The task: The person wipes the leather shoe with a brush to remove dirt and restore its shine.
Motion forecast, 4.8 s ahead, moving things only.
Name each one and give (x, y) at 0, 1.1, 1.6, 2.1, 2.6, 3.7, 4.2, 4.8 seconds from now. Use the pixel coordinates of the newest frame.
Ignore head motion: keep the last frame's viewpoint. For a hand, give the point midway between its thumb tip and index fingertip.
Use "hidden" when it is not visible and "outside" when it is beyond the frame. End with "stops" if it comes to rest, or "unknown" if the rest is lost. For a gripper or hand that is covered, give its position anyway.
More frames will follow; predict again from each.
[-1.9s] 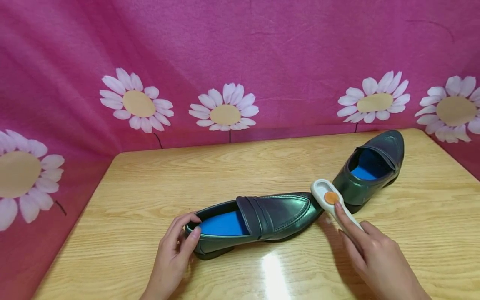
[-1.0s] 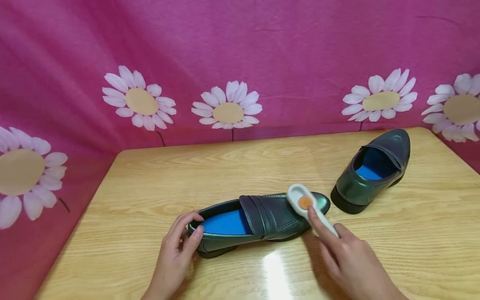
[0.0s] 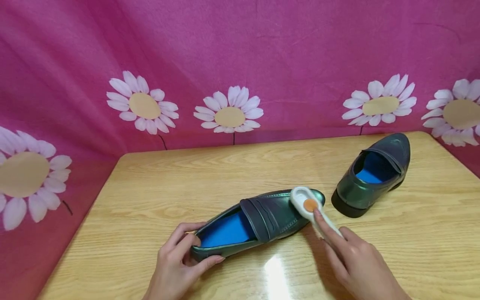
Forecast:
white shoe brush with orange button: (313, 210) (282, 203) (281, 197) (302, 245) (271, 200) (279, 235) (267, 224) (271, 256)
left hand: (218, 249) (216, 249) (209, 235) (210, 232) stops
right hand: (315, 226) (286, 214) (284, 204) (301, 254) (274, 211) (280, 248) (271, 239) (275, 270)

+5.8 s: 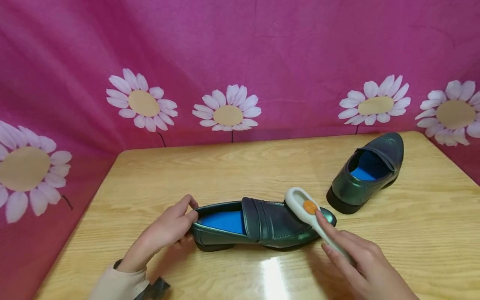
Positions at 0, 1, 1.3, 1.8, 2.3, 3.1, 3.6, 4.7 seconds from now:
dark green leather loafer: (263, 224) (259, 211) (260, 216) (263, 230) (263, 231) (256, 211) stops
white shoe brush with orange button: (313, 212) (319, 202) (319, 198) (305, 207) (342, 215) (337, 197) (312, 206) (290, 210)
left hand: (203, 209) (204, 224) (205, 246) (209, 274) (212, 272) (215, 231) (216, 249) (216, 253)
right hand: (317, 224) (320, 215) (321, 213) (308, 225) (336, 226) (334, 209) (315, 220) (298, 223)

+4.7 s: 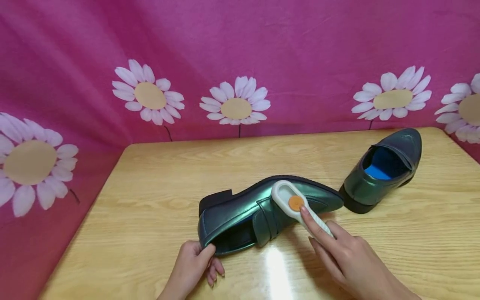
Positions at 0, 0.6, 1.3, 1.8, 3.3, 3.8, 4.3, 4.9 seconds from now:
white shoe brush with orange button: (300, 208) (303, 200) (288, 207) (282, 212) (295, 196) (281, 211) (291, 198) (279, 213)
left hand: (223, 249) (223, 251) (222, 257) stops
right hand: (308, 223) (309, 216) (296, 222) (291, 226) (299, 215) (294, 218) (296, 217) (290, 224)

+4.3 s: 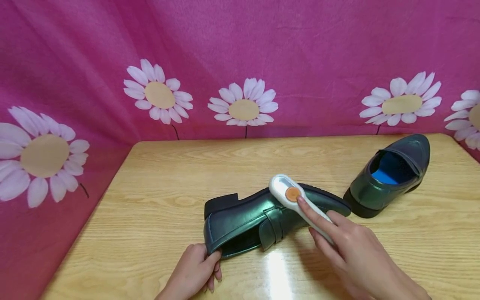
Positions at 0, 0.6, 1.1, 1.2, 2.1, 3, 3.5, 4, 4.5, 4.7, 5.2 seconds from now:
white shoe brush with orange button: (298, 200) (285, 214) (286, 209) (280, 217) (268, 225) (265, 214) (260, 209) (244, 224) (230, 244) (246, 211) (247, 211)
right hand: (302, 218) (296, 225) (297, 223) (295, 226) (282, 238) (274, 234) (265, 234) (254, 242) (246, 249) (249, 237) (252, 233)

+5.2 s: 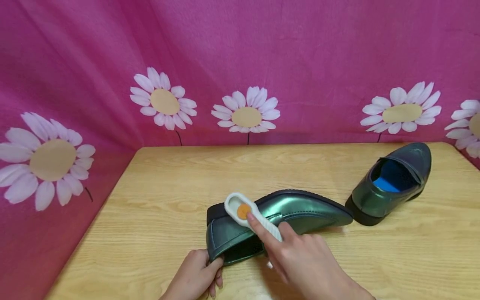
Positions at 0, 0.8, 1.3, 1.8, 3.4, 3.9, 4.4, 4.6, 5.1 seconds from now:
dark green leather loafer: (274, 223) (270, 200) (239, 177) (211, 166) stops
dark green leather loafer: (391, 182) (391, 182) (391, 182) (391, 182) (398, 180) (397, 183) (350, 218) (331, 219) (326, 215)
white shoe brush with orange button: (249, 216) (340, 196) (370, 216) (354, 227) hidden hidden hidden (346, 224) (304, 217)
left hand: (228, 263) (225, 191) (202, 168) (177, 160) (381, 194) (365, 198) (306, 224) (277, 223) (269, 210)
right hand: (254, 238) (341, 215) (369, 233) (357, 242) unknown

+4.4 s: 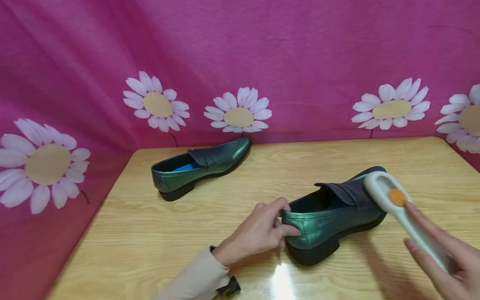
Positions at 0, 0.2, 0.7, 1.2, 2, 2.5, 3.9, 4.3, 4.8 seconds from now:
dark green leather loafer: (336, 214) (319, 215) (315, 212) (313, 208) (314, 208) (316, 209) (307, 213) (302, 207) (301, 209)
white shoe brush with orange button: hidden (333, 220) (293, 214) (284, 216) (275, 225) (265, 221) (267, 217) (277, 207) (262, 231)
left hand: (296, 221) (268, 221) (261, 209) (259, 200) (261, 195) (261, 196) (253, 190) stops

